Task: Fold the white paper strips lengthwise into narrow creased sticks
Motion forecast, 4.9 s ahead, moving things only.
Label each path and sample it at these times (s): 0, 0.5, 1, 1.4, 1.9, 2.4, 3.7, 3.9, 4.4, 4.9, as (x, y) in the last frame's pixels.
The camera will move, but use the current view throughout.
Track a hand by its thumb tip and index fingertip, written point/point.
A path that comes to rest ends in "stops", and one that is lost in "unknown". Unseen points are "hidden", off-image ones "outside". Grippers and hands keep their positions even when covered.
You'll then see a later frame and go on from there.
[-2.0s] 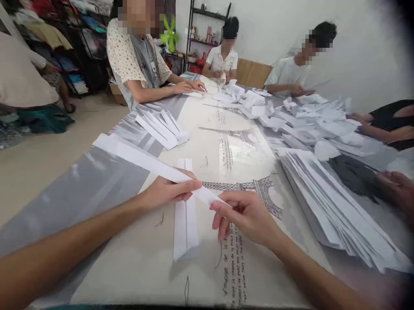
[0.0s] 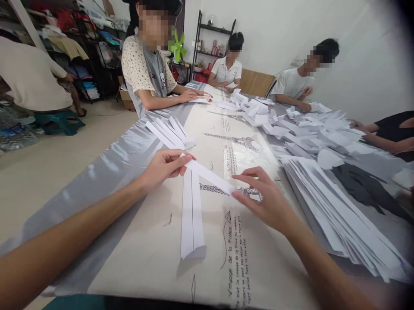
white folded paper strip: (219, 183) (222, 185) (226, 188) (227, 199) (227, 209) (222, 189) (212, 195) (213, 192) (216, 188) (216, 189)
left hand: (192, 156)/(194, 162) (196, 163)/(195, 166) (196, 167)/(172, 174) (194, 168)/(176, 174) (196, 178)/(187, 184) (192, 186)/(181, 192) (198, 181)/(205, 172) (202, 178)/(206, 175) (210, 175)/(210, 162) (210, 176)/(210, 165)
right hand: (238, 192)/(233, 179) (234, 194)/(224, 185) (236, 194)/(231, 192) (233, 202)/(227, 198) (227, 211)/(220, 202) (253, 181)/(250, 169) (222, 220)/(202, 220) (226, 218)/(204, 220) (228, 218)/(207, 216) (223, 221)/(206, 220)

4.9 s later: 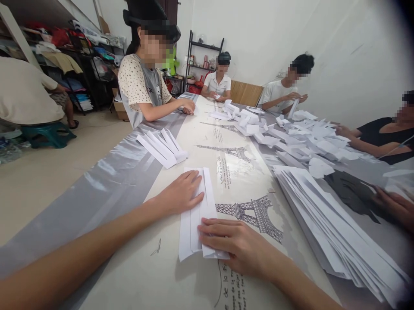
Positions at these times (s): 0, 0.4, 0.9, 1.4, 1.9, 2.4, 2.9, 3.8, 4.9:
right hand: (217, 246)/(198, 246) (212, 256)/(204, 258) (210, 245)/(203, 245) (209, 244)/(202, 244) (204, 253)/(205, 250) (209, 242)/(205, 256) (210, 249)/(201, 251) (215, 270)/(196, 256) (208, 248)/(203, 242)

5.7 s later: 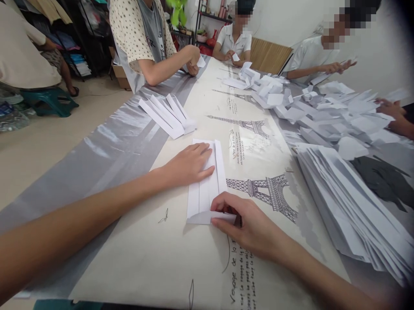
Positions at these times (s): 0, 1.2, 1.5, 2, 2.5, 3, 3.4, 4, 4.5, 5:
left hand: (214, 168)/(211, 155) (211, 165)/(214, 151) (211, 162)/(217, 162) (207, 245)/(214, 224) (208, 246)/(211, 220) (203, 240)/(212, 219) (202, 243)/(213, 220) (198, 241)/(217, 221) (226, 257)/(225, 219) (230, 269)/(228, 221)
right hand: (216, 220)/(215, 217) (217, 231)/(198, 230) (219, 220)/(205, 225) (220, 207)/(205, 209) (223, 211)/(214, 211) (228, 222)/(219, 230) (227, 217)/(215, 222) (216, 198)/(208, 173) stops

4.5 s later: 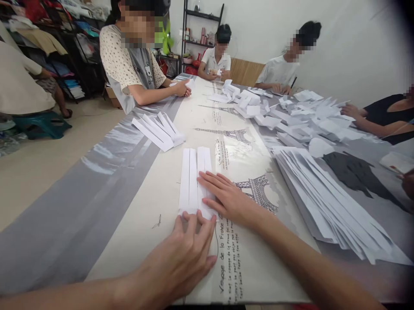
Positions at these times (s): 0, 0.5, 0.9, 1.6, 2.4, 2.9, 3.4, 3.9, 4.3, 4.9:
left hand: (215, 254)/(213, 219) (219, 264)/(216, 221) (213, 256)/(215, 222) (217, 256)/(213, 221) (214, 256)/(212, 225) (211, 249)/(210, 223) (204, 248)/(210, 223) (207, 243)/(211, 222) (214, 241)/(216, 220) (201, 212)/(202, 216)
right hand: (203, 201)/(196, 178) (203, 201)/(196, 178) (205, 197)/(197, 180) (201, 166)/(193, 157) (201, 166)/(192, 159) (200, 166)/(191, 158) (200, 166)/(192, 159) (200, 166)/(191, 159) (201, 166)/(191, 158) (203, 163)/(194, 159)

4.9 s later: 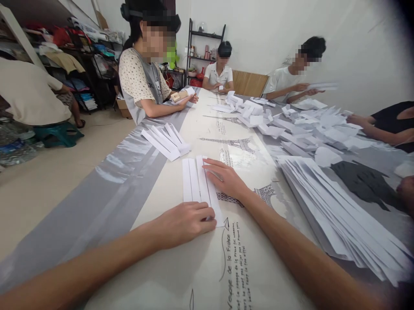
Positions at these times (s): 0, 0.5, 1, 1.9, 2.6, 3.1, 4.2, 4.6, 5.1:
white folded paper strip: (209, 189) (205, 187) (208, 187) (212, 186) (215, 189) (210, 191) (216, 203) (198, 195) (189, 185)
left hand: (208, 223)/(209, 226) (206, 222)/(206, 225) (212, 232)/(209, 227) (202, 213)/(206, 217) (203, 215)/(209, 218) (203, 222)/(209, 224) (202, 214)/(215, 211) (209, 204)/(204, 211) (206, 194)/(204, 201)
right hand: (209, 173)/(200, 169) (218, 228)/(219, 233) (226, 221)/(221, 232) (220, 217)/(217, 221) (223, 217)/(221, 222) (228, 217)/(224, 224) (230, 207)/(227, 210) (227, 209)/(224, 216) (224, 205)/(225, 213)

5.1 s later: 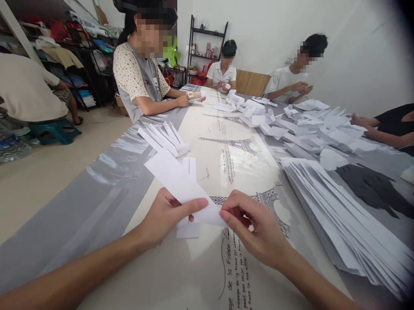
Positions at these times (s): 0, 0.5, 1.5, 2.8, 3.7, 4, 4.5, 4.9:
white folded paper strip: (186, 189) (186, 192) (203, 226) (225, 202) (217, 176) (188, 187) (182, 199) (188, 199)
left hand: (206, 201)/(202, 208) (202, 197)/(203, 200) (217, 235)/(210, 247) (208, 214)/(193, 233) (171, 177)/(178, 178) (178, 190)/(189, 188) (184, 200)/(194, 204) unknown
right hand: (225, 213)/(226, 223) (224, 210)/(226, 223) (217, 209)/(221, 226) (248, 177)/(258, 197) (250, 177)/(249, 171) (223, 197)/(216, 193) (219, 213)/(204, 211) (227, 208)/(212, 204)

